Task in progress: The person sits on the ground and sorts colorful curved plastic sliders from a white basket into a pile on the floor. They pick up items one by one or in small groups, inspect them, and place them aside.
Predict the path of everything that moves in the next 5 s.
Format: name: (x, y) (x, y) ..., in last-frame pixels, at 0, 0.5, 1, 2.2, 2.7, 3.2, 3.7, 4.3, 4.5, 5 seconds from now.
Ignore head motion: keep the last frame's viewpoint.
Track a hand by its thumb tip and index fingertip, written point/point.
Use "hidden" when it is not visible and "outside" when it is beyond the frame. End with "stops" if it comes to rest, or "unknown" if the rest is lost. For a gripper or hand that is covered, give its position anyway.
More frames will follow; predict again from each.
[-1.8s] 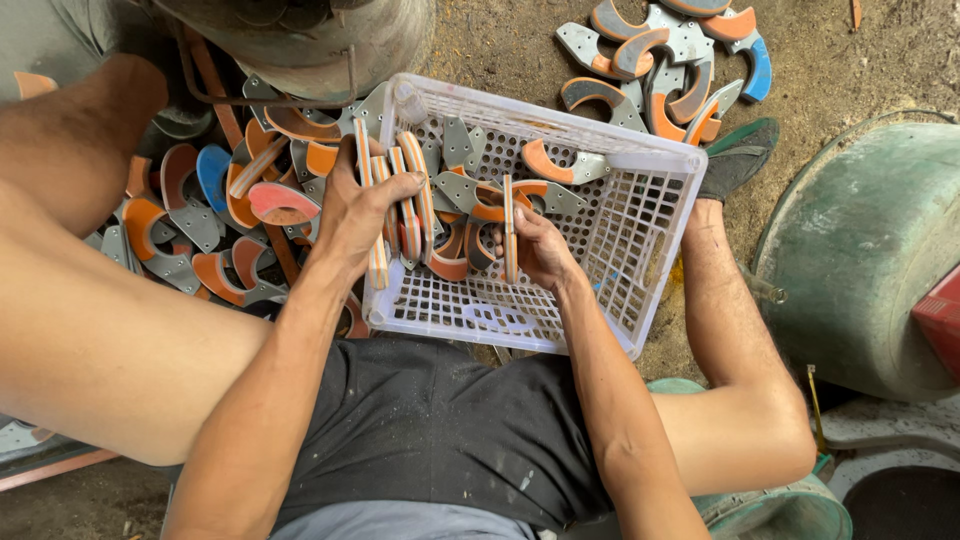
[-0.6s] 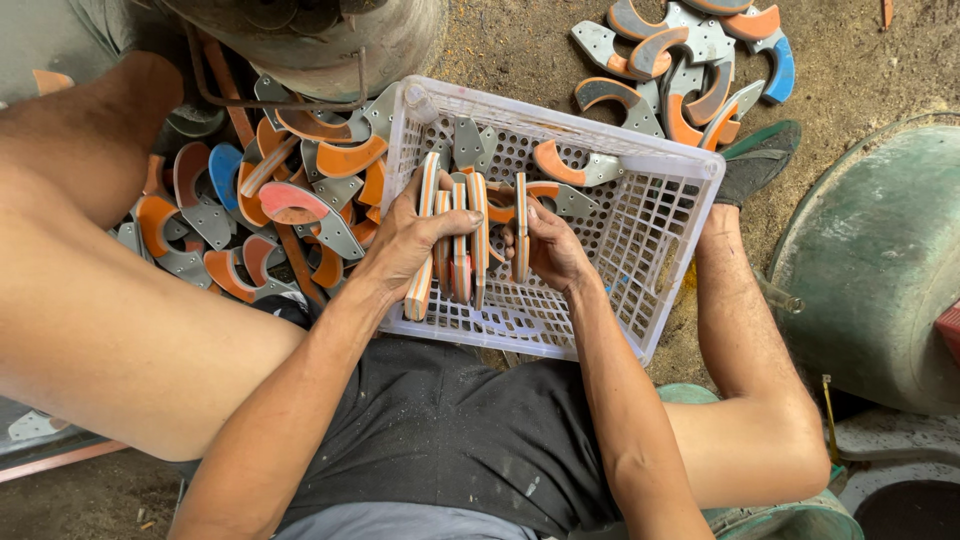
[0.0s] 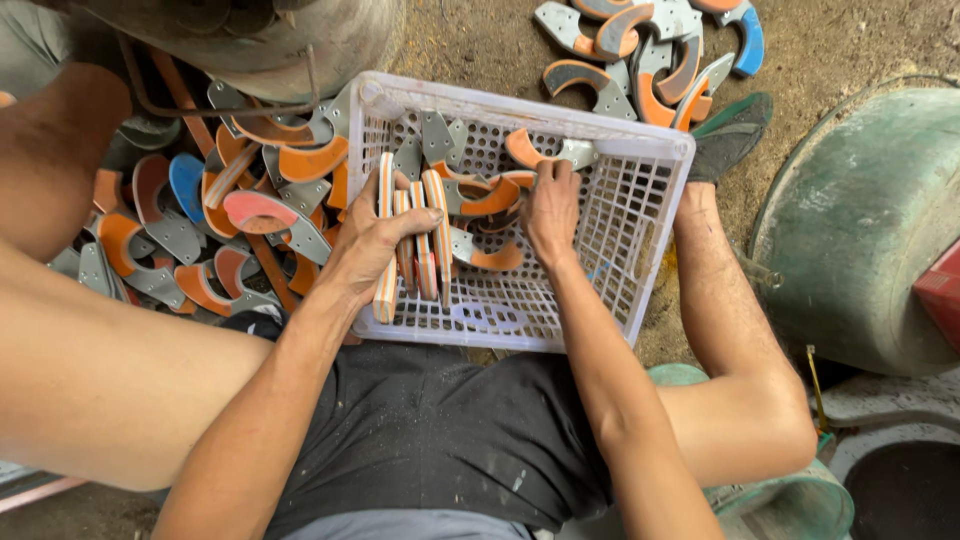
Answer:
stack of curved sliders: (413, 237) (411, 235) (416, 229) (422, 229) (425, 229) (426, 230) (423, 230) (381, 206) (371, 207) (365, 197)
thick orange and grey curved slider: (546, 158) (541, 216) (643, 135) (709, 61) (700, 68) (718, 63) (720, 38) (731, 23) stops
orange and grey curved slider: (542, 206) (542, 206) (542, 206) (542, 206) (542, 206) (542, 206) (542, 206) (518, 255) (515, 263) (548, 244)
orange-edged dark curved slider: (477, 198) (477, 198) (477, 198) (477, 198) (477, 198) (477, 198) (477, 198) (477, 198) (464, 213) (471, 192)
left hand: (431, 217)/(411, 195) (433, 211)/(411, 188) (436, 206)/(413, 186) (442, 209)/(418, 192) (446, 208)/(422, 189) (444, 210)/(422, 190) (442, 208)/(419, 189) (401, 179)/(380, 153) (386, 177)/(368, 155) (381, 171)/(362, 148)
right hand: (541, 193)/(541, 167) (517, 228)/(531, 215) (649, 131)/(628, 119) (768, 41)/(704, 37) (751, 59)/(688, 48) (752, 61)/(713, 40) (785, 66)/(769, 61) (462, 241)/(500, 181) (463, 241)/(495, 198) (546, 206)/(536, 210)

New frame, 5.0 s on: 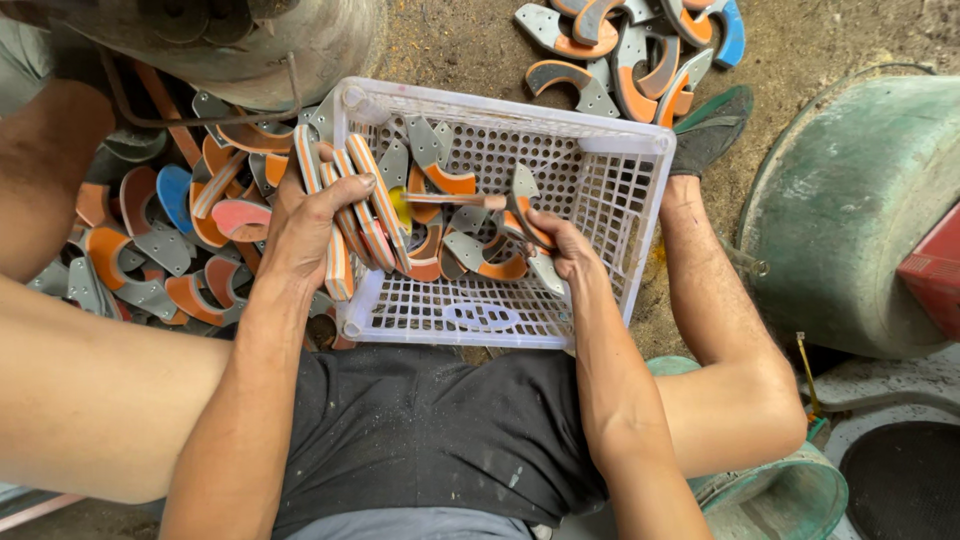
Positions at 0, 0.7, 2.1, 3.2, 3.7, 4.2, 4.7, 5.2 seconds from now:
orange and grey curved slider: (486, 264) (486, 264) (486, 264) (486, 264) (486, 264) (486, 264) (476, 264) (507, 254)
orange and grey curved slider: (531, 247) (559, 252) hidden hidden hidden hidden hidden hidden
thin orange and grey curved slider: (525, 207) (538, 192) (536, 181) (524, 203) (549, 223) stops
orange-edged dark curved slider: (454, 199) (493, 190) (493, 190) (493, 190) (496, 199) (539, 212) stops
right hand: (531, 211)/(521, 216) (552, 237)/(557, 208) (513, 224)/(533, 202) (535, 253)/(535, 228) (492, 212)/(494, 203) (528, 221)/(543, 211) (485, 278)/(482, 241) (505, 207)/(495, 201)

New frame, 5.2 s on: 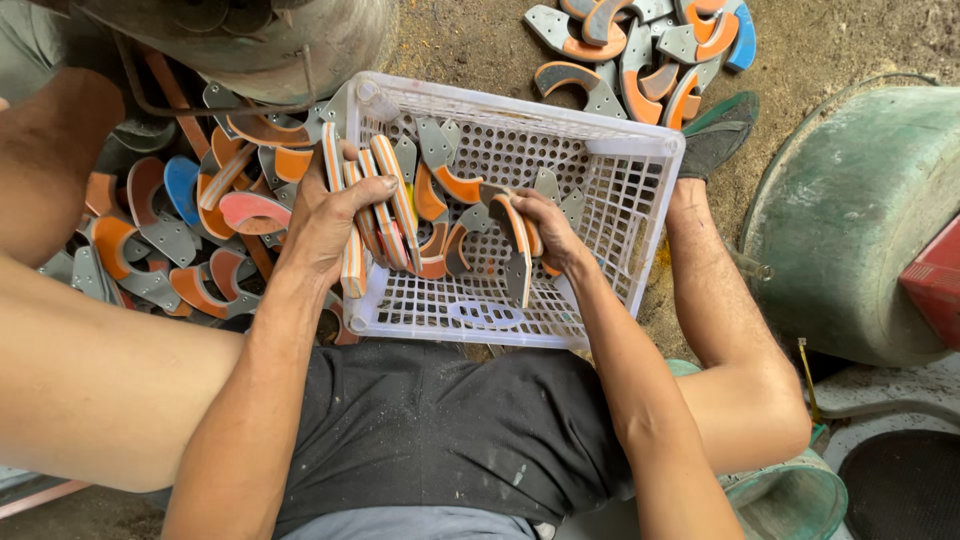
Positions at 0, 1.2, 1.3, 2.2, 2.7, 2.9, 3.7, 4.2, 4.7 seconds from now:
orange and grey curved slider: (514, 247) (540, 236) (540, 236) hidden hidden hidden hidden hidden hidden
orange and grey curved slider: (442, 168) (442, 168) (442, 168) (442, 168) (463, 184) (494, 191) (544, 211) hidden hidden
orange and grey curved slider: (427, 186) (427, 186) (427, 186) (427, 186) (427, 186) (427, 186) (434, 185) (520, 169) (518, 137)
left hand: (387, 179)/(359, 151) (387, 183)/(360, 156) (384, 190)/(360, 164) (372, 181)/(349, 159) (375, 183)/(349, 159) (376, 180)/(349, 154) (375, 187)/(351, 161) (368, 178)/(351, 156) (367, 187)/(347, 167)
right hand: (513, 201)/(503, 195) (453, 247)/(453, 218) (450, 246)/(448, 225) (490, 216)/(502, 188) (463, 226)/(459, 204) (494, 234)/(489, 215) (453, 234)/(461, 209) (525, 233)/(531, 198) (429, 266)/(422, 257)

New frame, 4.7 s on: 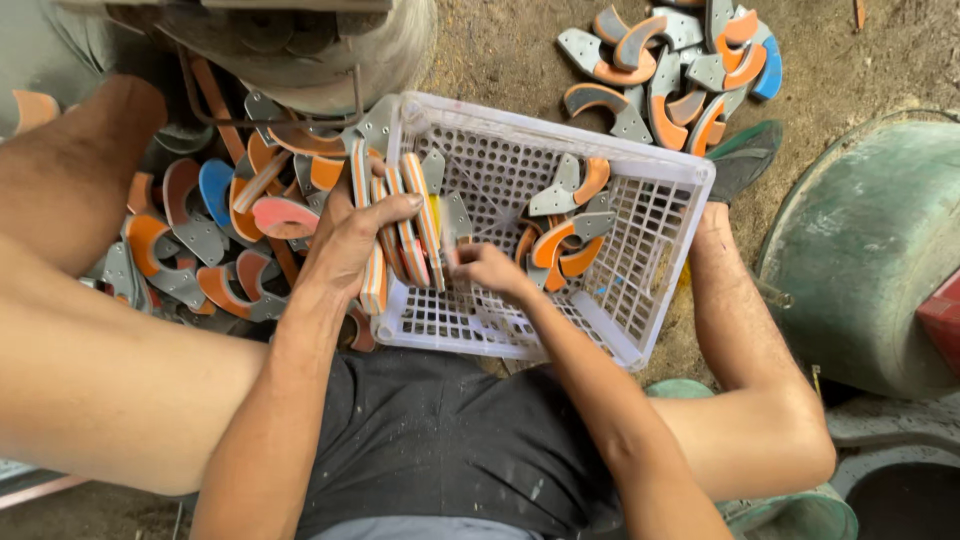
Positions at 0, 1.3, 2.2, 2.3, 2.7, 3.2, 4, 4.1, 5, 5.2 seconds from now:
stack of curved sliders: (396, 222) (404, 193) (366, 194) (371, 200) (372, 205) (376, 207) (483, 231) (491, 223) hidden hidden
dull red and grey curved slider: (451, 247) (574, 190) stops
thin orange-edged curved slider: (432, 172) (432, 172) (448, 181) (470, 191) (508, 198) (508, 198) hidden hidden hidden hidden
yellow and grey curved slider: (434, 210) (434, 210) (434, 210) (434, 210) (435, 192) (467, 207) (533, 240) (522, 243) (474, 222) (474, 222)
left hand: (412, 195)/(393, 173) (422, 171)/(406, 142) (371, 174)/(365, 132) (375, 171)/(364, 130) (375, 179)/(367, 134) (381, 186)/(378, 145) (512, 207)/(496, 177) (523, 212)/(491, 176) (372, 193)/(352, 143) (355, 246)/(322, 184)
right hand: (453, 272)/(446, 262) (494, 235)/(502, 223) (456, 232)/(461, 221) (489, 224)/(487, 216) (432, 241)/(417, 221) (456, 238)/(450, 230) (535, 235)/(521, 237) (528, 246)/(523, 231) (472, 252)/(474, 244) (475, 252)/(477, 245)

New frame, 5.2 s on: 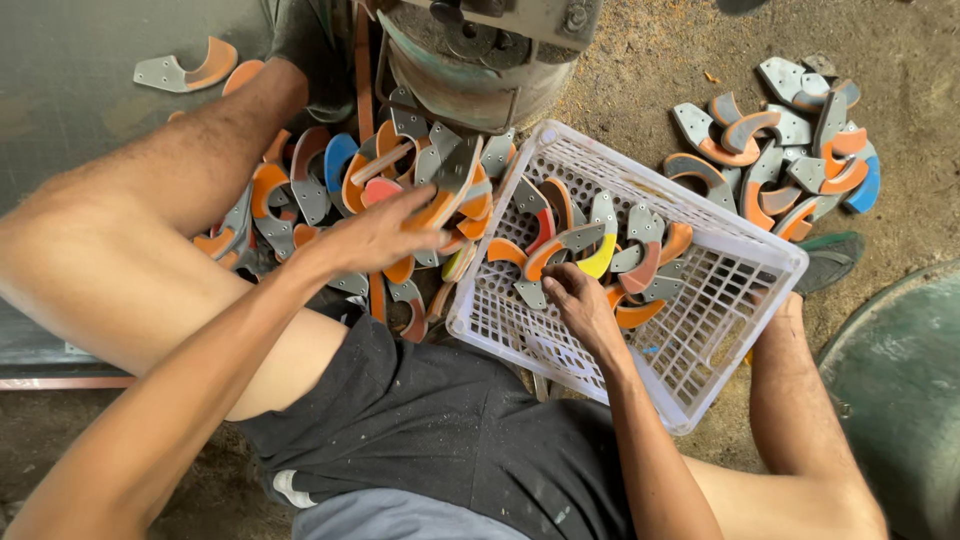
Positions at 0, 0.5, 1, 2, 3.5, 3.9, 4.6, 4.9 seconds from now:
pink and grey curved slider: (382, 193) (382, 193) (385, 196) (459, 215) (599, 199) stops
orange and grey curved slider: hidden (462, 165) (462, 165) (462, 165) (462, 165) (462, 165) (448, 160) (418, 208)
left hand: (445, 242)/(428, 181) (529, 292)/(538, 258) (444, 234)/(404, 179) (516, 313)/(491, 237) (455, 209)/(443, 214) (491, 184)/(433, 166) (478, 197)/(445, 166) (438, 213)/(415, 189)
right hand: (544, 276)/(544, 272) (538, 293)/(539, 272) (554, 275)/(554, 268) (569, 266)/(566, 262) (639, 256)/(633, 253) (602, 259)/(594, 257) (589, 260)/(583, 260) (592, 259)/(585, 258)

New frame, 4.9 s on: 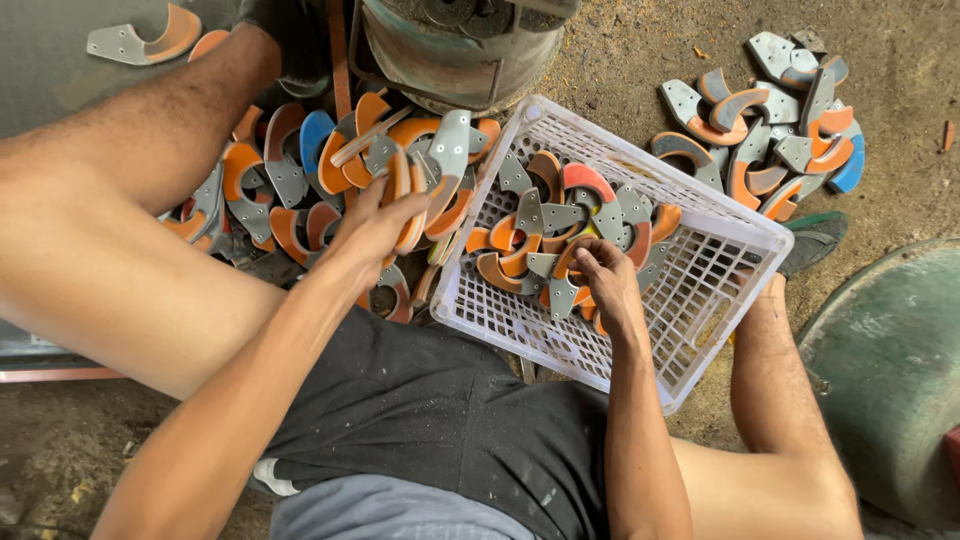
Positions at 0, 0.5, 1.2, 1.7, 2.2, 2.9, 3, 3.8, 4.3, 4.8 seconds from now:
orange and grey curved slider: (405, 195) (547, 268) (547, 268) (547, 268) (547, 268) (547, 268) (547, 268) (547, 268) hidden hidden
brown orange-edged curved slider: (370, 137) (370, 137) (370, 137) (410, 175) (572, 268) (545, 275) stops
thick orange and grey curved slider: hidden hidden hidden hidden (363, 111) (363, 111) (363, 111) (354, 139) (512, 235) (548, 237)
left hand: (426, 201)/(401, 175) (423, 201)/(403, 156) (426, 180)/(448, 170) (379, 170)/(386, 124) (383, 138)/(365, 129) (348, 146)/(351, 140) (352, 152)/(357, 145) (366, 155)/(366, 150) (497, 279)/(517, 229) (370, 126)/(370, 122)
right hand: (582, 248)/(575, 247) (632, 248)/(624, 246) (598, 248)/(590, 249) (595, 247)/(588, 249) (612, 247)/(605, 246) (593, 249)/(589, 251) (592, 248)/(588, 249) (583, 252)/(579, 254) (585, 251)/(579, 254) (604, 250)/(596, 249)

